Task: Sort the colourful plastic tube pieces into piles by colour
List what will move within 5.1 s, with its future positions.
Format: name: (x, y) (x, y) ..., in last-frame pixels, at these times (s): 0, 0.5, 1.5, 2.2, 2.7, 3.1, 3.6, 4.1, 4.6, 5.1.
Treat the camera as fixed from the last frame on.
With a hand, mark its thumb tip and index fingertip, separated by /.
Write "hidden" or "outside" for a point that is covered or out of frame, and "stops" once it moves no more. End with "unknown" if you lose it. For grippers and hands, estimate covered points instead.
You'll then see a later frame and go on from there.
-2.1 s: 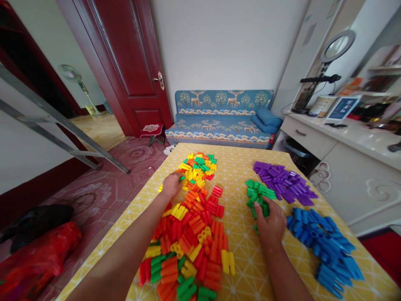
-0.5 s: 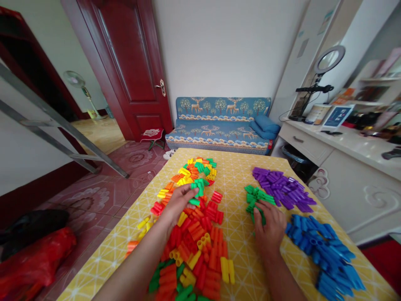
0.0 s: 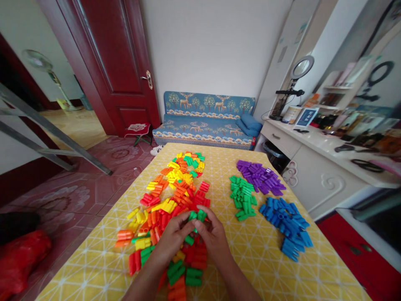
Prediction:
bunch of green tube pieces: (194, 217) (194, 221) (210, 234) (215, 231) (247, 228) (245, 221) stops
green tube piece: (202, 216) (252, 228) (225, 190) stops
bunch of yellow tube pieces: (128, 216) (128, 216) (128, 216) (128, 216) (128, 216) (128, 216) (128, 216) (165, 227) (207, 240) (192, 226)
left hand: (200, 222)/(205, 218) (201, 224)/(200, 217) (217, 245)/(214, 217) (207, 225)/(216, 217) (199, 237)/(204, 217) (130, 242)/(135, 235) (164, 261)/(167, 242) (179, 237)/(180, 224) (163, 234)/(168, 229) (125, 260)/(140, 238)
right hand: (196, 221)/(197, 208) (253, 224)/(256, 223) (215, 238)/(214, 236) (219, 234)/(217, 222) (245, 222)/(245, 222) (249, 232)/(256, 213) (227, 234)/(227, 217) (197, 251)/(201, 226) (210, 237)/(206, 229) (187, 227)/(194, 218)

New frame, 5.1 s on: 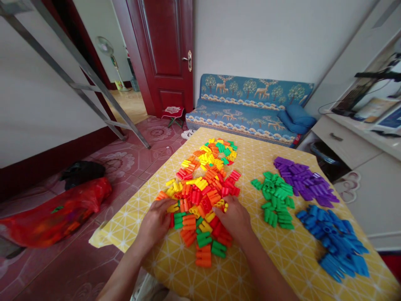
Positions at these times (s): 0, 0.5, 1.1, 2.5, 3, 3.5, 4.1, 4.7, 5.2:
bunch of yellow tube pieces: (225, 207) (227, 203) (242, 236) (327, 262) (321, 259) (336, 266) stops
left hand: (165, 215)/(176, 203) (181, 203)/(180, 198) (229, 243)/(236, 231) (202, 224)/(203, 218) (184, 197)/(187, 194) (203, 188)/(204, 178) (200, 189)/(202, 176) (201, 186)/(205, 176) (206, 189)/(210, 181)
right hand: (217, 207)/(223, 201) (223, 204)/(225, 200) (240, 226)/(235, 219) (316, 268)/(318, 244) (305, 254)/(304, 245) (215, 208)/(214, 196) (214, 207)/(213, 196) (216, 207)/(214, 198) (218, 200)/(219, 189)

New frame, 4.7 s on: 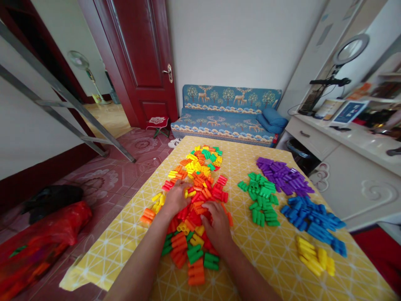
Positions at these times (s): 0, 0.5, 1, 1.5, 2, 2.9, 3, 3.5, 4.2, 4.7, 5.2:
bunch of yellow tube pieces: (189, 193) (192, 197) (199, 200) (201, 198) (206, 198) (287, 213) (302, 230) (296, 238) (299, 237) stops
bunch of yellow tube pieces: hidden hidden hidden hidden hidden (163, 200) (163, 200) (163, 200) (170, 194) (172, 186) (217, 197)
left hand: (190, 196)/(192, 185) (193, 199)/(197, 190) (197, 197)/(198, 189) (190, 188)/(192, 186) (186, 189)/(182, 182) (209, 204)/(210, 191) (208, 203)/(210, 194) (207, 205)/(210, 197) (168, 194)/(172, 186) (174, 190)/(173, 191) (209, 196)/(211, 189)
right hand: (206, 216)/(203, 207) (206, 208)/(207, 197) (202, 199)/(203, 192) (203, 198)/(206, 191) (204, 200)/(205, 193) (281, 214)/(280, 207) (297, 229)/(293, 224) (286, 241)/(286, 233) (234, 233)/(231, 223) (231, 227)/(227, 221) (213, 194)/(211, 193)

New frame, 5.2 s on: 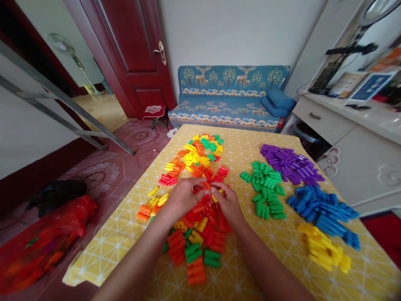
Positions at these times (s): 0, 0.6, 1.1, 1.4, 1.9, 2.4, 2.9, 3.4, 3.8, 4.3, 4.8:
bunch of yellow tube pieces: (216, 194) (226, 189) (228, 191) (227, 191) (233, 179) (230, 189) (270, 216) (298, 238) (298, 236) (299, 238) (302, 237)
left hand: (207, 190)/(210, 183) (207, 168)/(210, 159) (207, 168)/(208, 161) (205, 160)/(205, 154) (234, 189)/(240, 173) (233, 201)/(239, 182) (207, 189)/(208, 178) (203, 187)/(204, 179) stops
right hand: (212, 188)/(210, 186) (223, 185)/(221, 186) (224, 185)/(221, 187) (224, 185)/(222, 187) (241, 175)/(224, 172) (238, 180)/(224, 180) (264, 210)/(260, 208) (290, 241)/(284, 228) (292, 237)/(295, 226) (307, 239)/(311, 231) (284, 225)/(281, 214)

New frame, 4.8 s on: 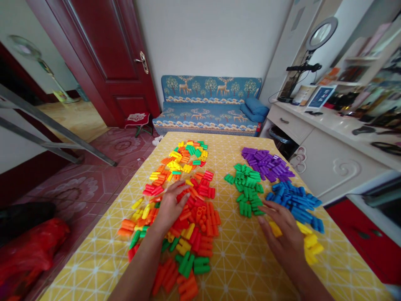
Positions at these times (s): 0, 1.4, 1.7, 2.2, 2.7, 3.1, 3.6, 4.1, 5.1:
bunch of yellow tube pieces: (174, 166) (187, 170) (189, 170) (189, 170) (198, 176) (208, 182) (206, 183) (184, 195) (172, 201)
left hand: (187, 193)/(190, 187) (190, 177)/(189, 165) (192, 176)/(192, 166) (193, 176)/(191, 169) unknown
right hand: (261, 220)/(259, 210) (209, 186)/(206, 186) (209, 186)/(206, 187) (209, 187)/(206, 188) (212, 182)/(214, 169) (208, 184)/(208, 175) (204, 190)/(202, 182) (184, 207)/(182, 186) (178, 201)/(173, 193)

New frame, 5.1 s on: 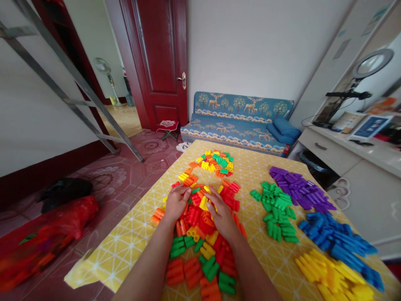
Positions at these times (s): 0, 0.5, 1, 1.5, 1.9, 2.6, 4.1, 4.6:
bunch of yellow tube pieces: (206, 201) (208, 199) (233, 201) (216, 184) (253, 204) outside outside outside
right hand: (209, 203)/(204, 194) (199, 213)/(203, 196) (233, 186)/(228, 187) (215, 185)/(215, 187) (249, 197)/(246, 196) outside (227, 194)/(216, 188) (206, 194)/(208, 197)

